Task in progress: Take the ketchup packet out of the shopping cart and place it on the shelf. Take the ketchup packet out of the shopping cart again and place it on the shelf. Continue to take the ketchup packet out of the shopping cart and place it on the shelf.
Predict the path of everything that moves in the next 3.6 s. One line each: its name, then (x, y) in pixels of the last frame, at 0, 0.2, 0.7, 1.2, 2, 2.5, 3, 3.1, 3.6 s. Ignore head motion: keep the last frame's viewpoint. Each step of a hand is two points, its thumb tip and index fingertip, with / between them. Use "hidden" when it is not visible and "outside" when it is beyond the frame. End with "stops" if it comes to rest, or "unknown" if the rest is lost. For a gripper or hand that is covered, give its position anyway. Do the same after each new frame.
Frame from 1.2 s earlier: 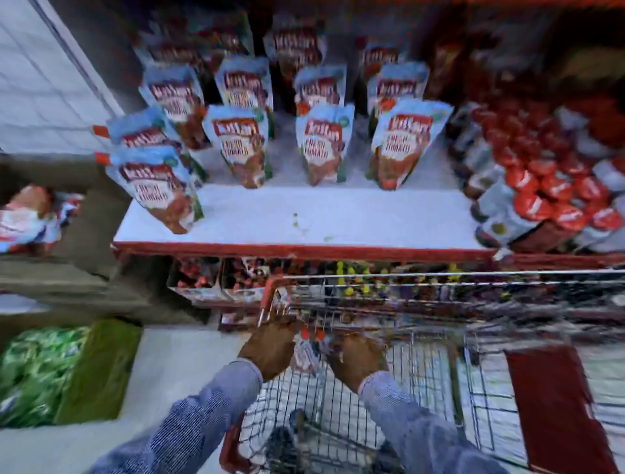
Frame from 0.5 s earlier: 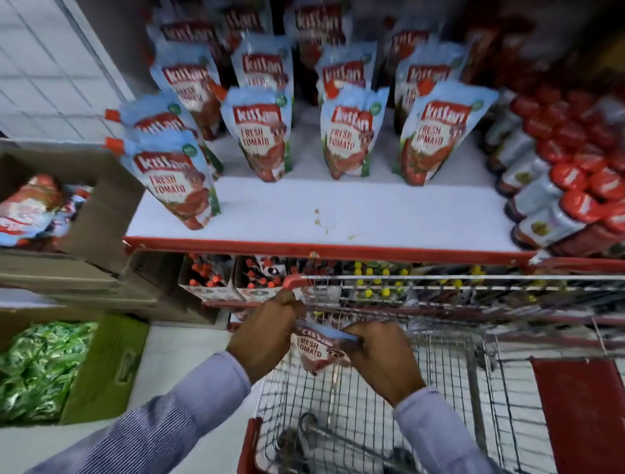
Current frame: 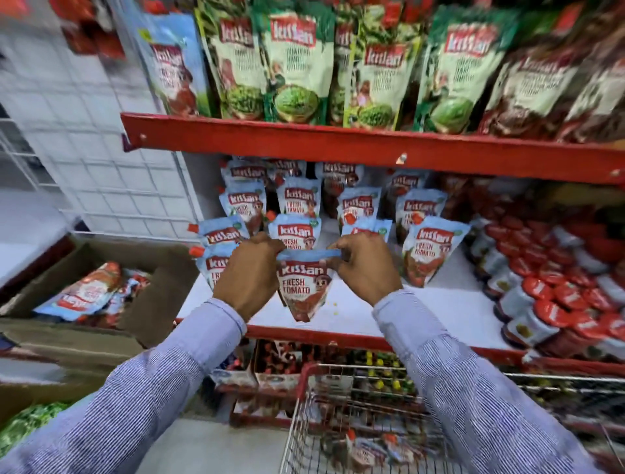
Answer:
blue Kissan ketchup pouch: (364, 452) (364, 452) (364, 452) (370, 446) (379, 296) (371, 285) stops
blue Kissan ketchup pouch: (401, 450) (401, 450) (401, 450) (401, 450) (401, 450) (401, 450) (412, 445) (422, 445) (491, 333)
left hand: (277, 260)/(283, 253) (271, 262)/(277, 259) (330, 360)/(335, 344) (351, 436)/(360, 434) (356, 278)/(370, 274) (402, 346)/(405, 331) (395, 435)/(399, 430) (401, 432)/(410, 423) (464, 321)/(469, 304)
right hand: (328, 260)/(327, 259) (321, 265)/(316, 261) (377, 346)/(375, 347) (396, 446)/(389, 447) (412, 273)/(402, 268) (445, 322)/(442, 314) (435, 441)/(427, 441) (446, 434)/(434, 434) (523, 306)/(508, 302)

